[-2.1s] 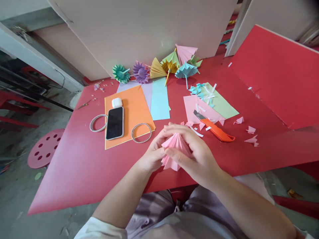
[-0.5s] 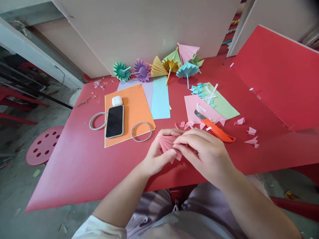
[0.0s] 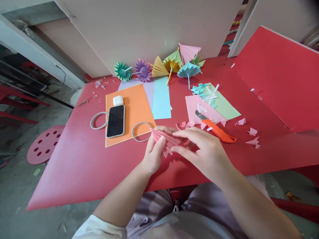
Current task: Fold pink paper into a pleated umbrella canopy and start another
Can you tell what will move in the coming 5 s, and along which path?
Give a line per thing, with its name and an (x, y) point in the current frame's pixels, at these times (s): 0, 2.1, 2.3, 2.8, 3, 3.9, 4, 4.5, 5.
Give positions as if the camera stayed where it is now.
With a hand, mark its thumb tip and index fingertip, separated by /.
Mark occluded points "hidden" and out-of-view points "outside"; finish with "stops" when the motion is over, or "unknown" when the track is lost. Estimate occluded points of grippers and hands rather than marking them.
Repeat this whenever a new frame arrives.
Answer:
pink pleated paper canopy: (165, 141) (176, 141) (177, 143) (163, 134) (158, 133) (157, 139) (157, 139) (164, 135) (178, 145)
left hand: (164, 136)/(170, 135) (185, 149)/(186, 132) (187, 151)/(191, 136) (172, 129)/(171, 139) (161, 124)/(167, 133) (156, 132)/(166, 132) (156, 133)/(166, 131) (162, 136)/(159, 119) (174, 132)/(183, 142)
right hand: (173, 147)/(172, 137) (176, 136)/(173, 133) (177, 139)/(176, 137) (182, 126)/(179, 127) (175, 130)/(173, 133) (168, 140)/(168, 140) (169, 140)/(168, 140) (176, 134)/(174, 136) (190, 141)/(181, 142)

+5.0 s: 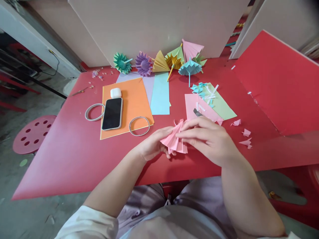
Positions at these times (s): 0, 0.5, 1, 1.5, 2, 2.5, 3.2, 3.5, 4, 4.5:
pink pleated paper canopy: (175, 140) (178, 144) (177, 129) (174, 128) (175, 128) (176, 131) (177, 130) (179, 129) (177, 132) (176, 129)
left hand: (172, 128)/(180, 139) (169, 124)/(177, 130) (173, 133)/(172, 132) (170, 132)/(171, 132) (171, 131)/(172, 131) (171, 131)/(172, 131) (171, 134)/(174, 131) (171, 134)/(174, 131) (172, 134)/(175, 133) (169, 132)/(172, 131)
right hand: (187, 137)/(178, 137) (183, 139)/(178, 143) (182, 127)/(177, 129) (179, 128)/(177, 132) (182, 127)/(180, 132) (184, 126)/(183, 130) (182, 126)/(181, 131) (186, 124)/(183, 129) (181, 128)/(177, 131) (181, 128)/(179, 132)

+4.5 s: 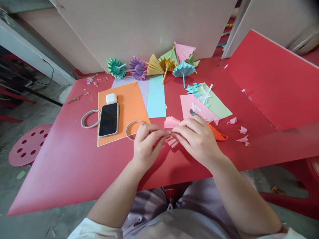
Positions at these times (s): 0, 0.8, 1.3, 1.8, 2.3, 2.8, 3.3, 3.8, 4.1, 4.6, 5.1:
left hand: (166, 134)/(168, 133) (161, 130)/(163, 131) (160, 129)/(162, 128) (170, 137)/(171, 135) (165, 134)/(169, 132) (166, 134)/(168, 134) (169, 136)/(169, 134) (166, 133)/(167, 134) (171, 136)/(171, 133) (165, 133)/(169, 135) (168, 136)/(168, 129)

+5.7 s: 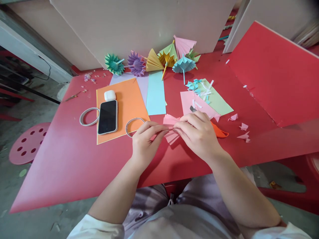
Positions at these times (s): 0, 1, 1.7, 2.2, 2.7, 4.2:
pink pleated paper canopy: (171, 129) (172, 126) (172, 131) (171, 132) (173, 129) (166, 121)
left hand: (164, 129)/(168, 129) (168, 131)/(167, 128) (166, 131)/(168, 127) (165, 130)/(168, 130) (168, 131)/(168, 123) (167, 134)/(153, 105)
right hand: (177, 126)/(176, 129) (180, 123)/(178, 127) (174, 127)/(174, 129) (174, 127)/(174, 130) (179, 125)/(177, 129) (185, 123)/(181, 123)

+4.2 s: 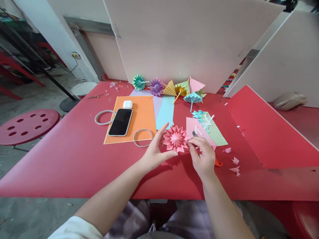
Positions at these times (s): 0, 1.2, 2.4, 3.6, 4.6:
pink pleated paper canopy: (176, 139) (180, 138) (182, 146) (180, 148) (179, 150)
left hand: (176, 149)/(169, 124) (176, 148)/(175, 129) (175, 153)/(184, 145) (176, 148)/(177, 149) (174, 146)/(176, 147)
right hand: (191, 144)/(188, 144) (190, 138)/(189, 139) (191, 147)/(186, 145) (185, 147)/(183, 151) (184, 147)/(181, 146)

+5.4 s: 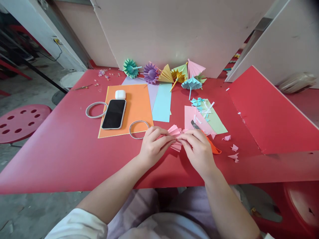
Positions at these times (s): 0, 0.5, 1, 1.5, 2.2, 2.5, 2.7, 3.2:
left hand: (173, 139)/(175, 139) (172, 138)/(172, 138) (172, 138)/(172, 139) (171, 137)/(171, 137) (174, 140)/(176, 141) (173, 140)/(175, 140) (172, 137)/(173, 137) (166, 131)/(168, 124)

